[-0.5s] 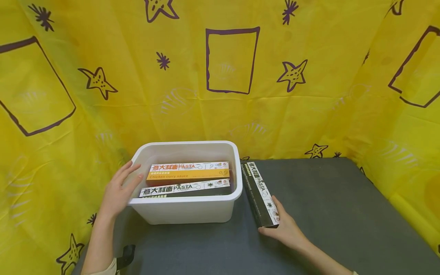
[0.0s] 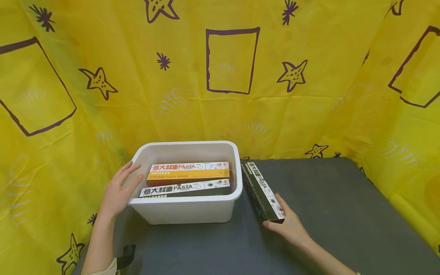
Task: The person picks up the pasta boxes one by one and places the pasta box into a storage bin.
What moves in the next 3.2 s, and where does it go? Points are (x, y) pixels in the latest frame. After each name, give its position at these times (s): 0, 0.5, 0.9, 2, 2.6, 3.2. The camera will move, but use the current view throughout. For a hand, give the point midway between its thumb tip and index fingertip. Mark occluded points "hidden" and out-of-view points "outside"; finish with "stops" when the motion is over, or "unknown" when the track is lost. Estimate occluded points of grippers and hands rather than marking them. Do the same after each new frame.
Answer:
black and white pasta box: (263, 191) (266, 183) (268, 173) (244, 161) (223, 177) (217, 183)
right hand: (268, 208) (274, 200) (278, 190) (261, 180) (246, 188) (243, 179)

